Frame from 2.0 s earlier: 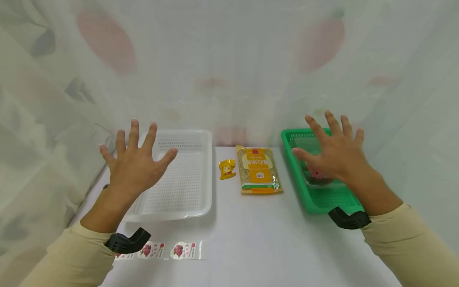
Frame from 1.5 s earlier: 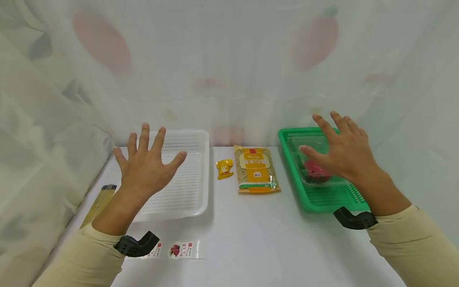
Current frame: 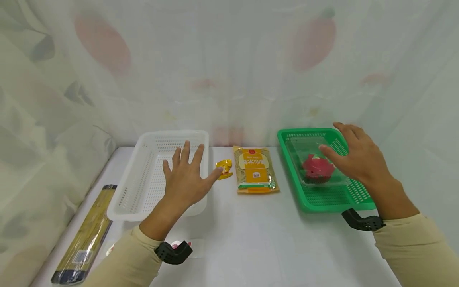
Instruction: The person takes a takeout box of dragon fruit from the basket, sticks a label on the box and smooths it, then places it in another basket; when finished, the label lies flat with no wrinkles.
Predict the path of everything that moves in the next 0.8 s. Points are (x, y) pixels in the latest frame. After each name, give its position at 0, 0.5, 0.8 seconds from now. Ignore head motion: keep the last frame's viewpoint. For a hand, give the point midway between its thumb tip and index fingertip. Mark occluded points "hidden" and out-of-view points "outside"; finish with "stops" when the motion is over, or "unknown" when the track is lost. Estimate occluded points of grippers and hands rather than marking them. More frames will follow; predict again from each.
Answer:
left hand: (206, 157) (220, 160) (231, 165)
right hand: (325, 136) (332, 138) (336, 140)

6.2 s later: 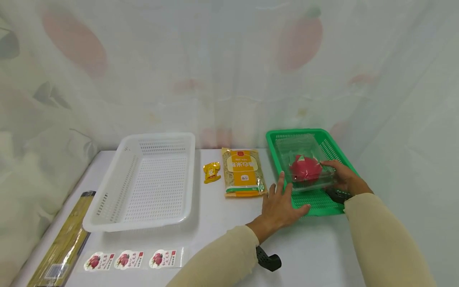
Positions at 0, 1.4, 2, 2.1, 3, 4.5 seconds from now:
clear plastic box of dragon fruit: (303, 161) (320, 157) (324, 156) (325, 155) (318, 152) (288, 157)
left hand: (296, 195) (296, 194) (300, 187) (302, 180) (291, 152) (258, 159)
right hand: (318, 164) (340, 157) (344, 157) (344, 157) (341, 156) (314, 164)

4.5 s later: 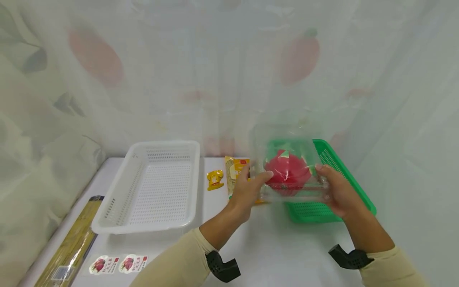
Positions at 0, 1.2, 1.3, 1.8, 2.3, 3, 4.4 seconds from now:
clear plastic box of dragon fruit: (287, 163) (259, 182) (257, 185) (249, 198) (242, 210) (238, 219) (235, 226)
left hand: (259, 165) (233, 190) (231, 193) (223, 207) (216, 221) (212, 231) (210, 235)
right hand: (312, 171) (283, 195) (281, 198) (274, 211) (264, 223) (260, 232) (256, 237)

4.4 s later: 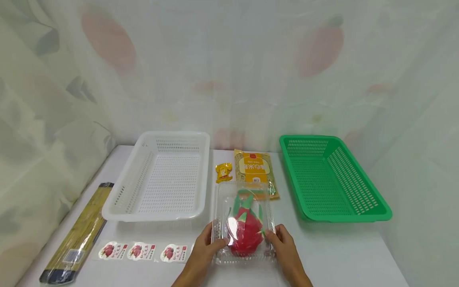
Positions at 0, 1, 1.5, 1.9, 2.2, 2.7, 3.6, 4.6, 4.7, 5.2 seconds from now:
left hand: (218, 229) (185, 234) (159, 236) (131, 236) (116, 237) (96, 244) (96, 249) (97, 253) stops

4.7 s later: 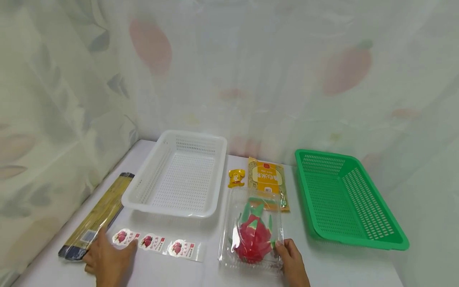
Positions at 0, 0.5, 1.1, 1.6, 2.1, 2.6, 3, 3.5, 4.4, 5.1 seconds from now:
strip of dragon fruit labels: (155, 243) (155, 243) (155, 244) (155, 242) (154, 240) (158, 239) (161, 236) (170, 234) (182, 224) (198, 222)
left hand: (111, 237) (113, 239) (113, 237) (112, 231) (112, 226) (119, 222) (122, 218) (130, 207) (158, 196) (182, 195)
right hand: (274, 244) (275, 244) (275, 244) (274, 245) (275, 245) (274, 245) (274, 245) (277, 246) (294, 230) (297, 222)

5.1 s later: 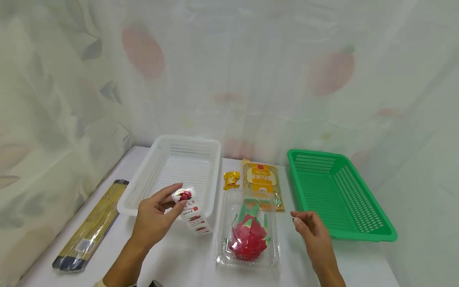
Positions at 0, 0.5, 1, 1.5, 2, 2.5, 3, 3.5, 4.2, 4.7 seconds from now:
strip of dragon fruit labels: (196, 218) (204, 222) (210, 227) (222, 225) (232, 226) (233, 226) (233, 227) (234, 228) (236, 231) (237, 237)
left hand: (178, 197) (193, 200) (206, 207) (221, 214) (228, 219) (229, 219) (228, 219) (233, 217) (234, 225) (233, 224)
right hand: (292, 219) (289, 215) (278, 212) (254, 206) (236, 207) (230, 211) (229, 211) (229, 210) stops

